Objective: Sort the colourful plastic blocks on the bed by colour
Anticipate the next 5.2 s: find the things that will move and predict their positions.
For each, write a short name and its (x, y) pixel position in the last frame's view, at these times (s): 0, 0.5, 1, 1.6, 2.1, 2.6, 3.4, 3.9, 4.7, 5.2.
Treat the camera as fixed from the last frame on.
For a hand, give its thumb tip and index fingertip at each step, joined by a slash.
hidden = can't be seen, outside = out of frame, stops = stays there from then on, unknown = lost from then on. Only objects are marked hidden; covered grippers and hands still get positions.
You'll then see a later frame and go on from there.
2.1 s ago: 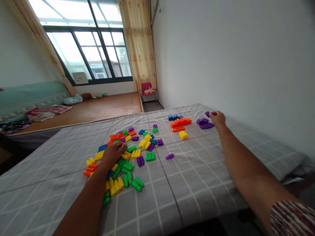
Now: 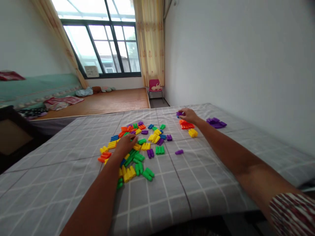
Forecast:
purple block: (180, 113) (220, 122) (217, 122) hidden hidden hidden hidden hidden hidden hidden
purple block: (145, 132) (145, 132) (145, 132) (145, 132) (145, 132) (206, 114) (212, 121) hidden hidden hidden
purple block: (169, 138) (169, 138) (169, 138) (169, 138) (169, 138) (169, 138) (169, 138) (168, 137) (227, 118) (220, 121)
right hand: (180, 117)/(178, 113) (221, 122)/(224, 122) (216, 124)/(220, 124) (184, 123)/(183, 122) (145, 135)/(145, 131) (204, 117)/(205, 115) (206, 121)/(207, 121) (167, 142)/(165, 137) (225, 121)/(224, 118) (218, 123)/(218, 120)

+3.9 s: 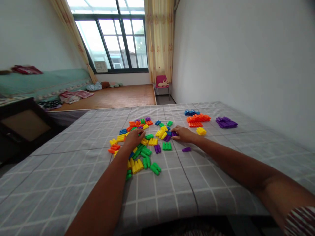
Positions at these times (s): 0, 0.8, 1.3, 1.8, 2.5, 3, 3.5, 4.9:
purple block: (174, 134) (238, 117) (230, 120) (230, 120) hidden hidden hidden hidden
purple block: (148, 119) (148, 119) (148, 119) (148, 119) (148, 119) (153, 121) (170, 110) (223, 113)
left hand: (145, 133)/(145, 135) (145, 132)/(143, 133) (145, 133)/(143, 134) (146, 133)/(145, 134) (118, 123)/(120, 122) (118, 124)/(120, 124) (125, 126)/(125, 125) (131, 128)/(128, 127)
right hand: (173, 138)/(171, 133) (235, 120)/(235, 117) (228, 122)/(227, 119) (226, 121)/(227, 118) (149, 120)/(148, 118) (151, 122)/(154, 120) (170, 113)/(171, 110) (222, 115)/(225, 115)

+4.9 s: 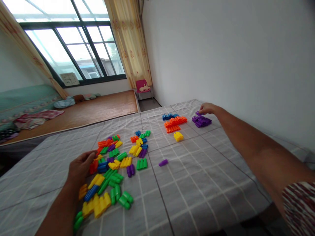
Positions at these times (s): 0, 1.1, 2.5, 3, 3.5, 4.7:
purple block: (111, 148) (111, 148) (110, 147) (125, 139) (206, 111) hidden
left hand: (97, 154)/(96, 152) (82, 140)/(82, 138) (86, 168)/(92, 164) (84, 169)/(90, 166) (86, 166)/(90, 162) (102, 164)/(105, 157)
right hand: (198, 115)/(200, 114) (174, 113)/(174, 113) (111, 152)/(111, 149) (124, 140)/(128, 137) (209, 112)/(211, 113) (171, 123)/(171, 122)

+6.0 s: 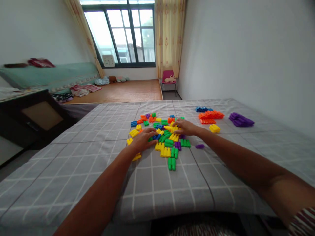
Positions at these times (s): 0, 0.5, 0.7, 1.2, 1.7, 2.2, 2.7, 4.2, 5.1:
yellow block: hidden hidden hidden hidden hidden (191, 130) (225, 125) (222, 130) (222, 130)
yellow block: hidden hidden hidden (179, 132) (179, 132) (179, 132) (179, 132) (179, 132) (192, 120)
yellow block: (174, 129) (181, 131) (187, 128) (194, 136) stops
left hand: (157, 141)/(159, 135) (147, 135)/(148, 132) (146, 133)/(147, 130) (163, 127)/(164, 125) (162, 126)/(163, 123) (162, 130)/(166, 130) (161, 131)/(164, 131) (162, 135)/(166, 133) (162, 134)/(165, 132)
right hand: (174, 132)/(172, 128) (183, 129)/(182, 127) (187, 127)/(185, 124) (186, 125)/(183, 124) (188, 128)/(185, 127) (187, 133)/(185, 129) (222, 122)/(223, 123) (177, 126)/(174, 125) (193, 123)/(191, 119)

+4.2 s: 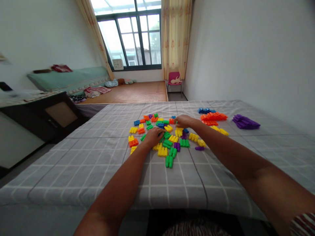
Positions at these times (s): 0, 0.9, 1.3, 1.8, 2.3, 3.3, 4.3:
yellow block: (179, 132) (192, 120) (224, 124) (223, 129) stops
green block: hidden hidden hidden hidden hidden (158, 124) (239, 127)
left hand: (163, 134)/(166, 132) (162, 133)/(165, 132) (163, 133)/(165, 131) (162, 132)/(165, 131) (162, 131)/(165, 130) (148, 125)/(153, 120) (156, 128)/(159, 126)
right hand: (178, 126)/(175, 125) (193, 124)/(191, 119) (224, 125)/(222, 123) (226, 134)/(219, 126) (223, 132)/(219, 126) (160, 131)/(160, 131) (235, 124)/(239, 125)

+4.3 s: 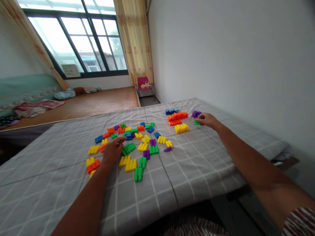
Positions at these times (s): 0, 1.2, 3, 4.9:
green block: (196, 123) (205, 127) stops
left hand: (121, 142)/(126, 139) (127, 140)/(131, 139) (129, 146)/(132, 146) (127, 147)/(130, 146)
right hand: (193, 120)/(196, 121) (202, 120)/(208, 111) unknown

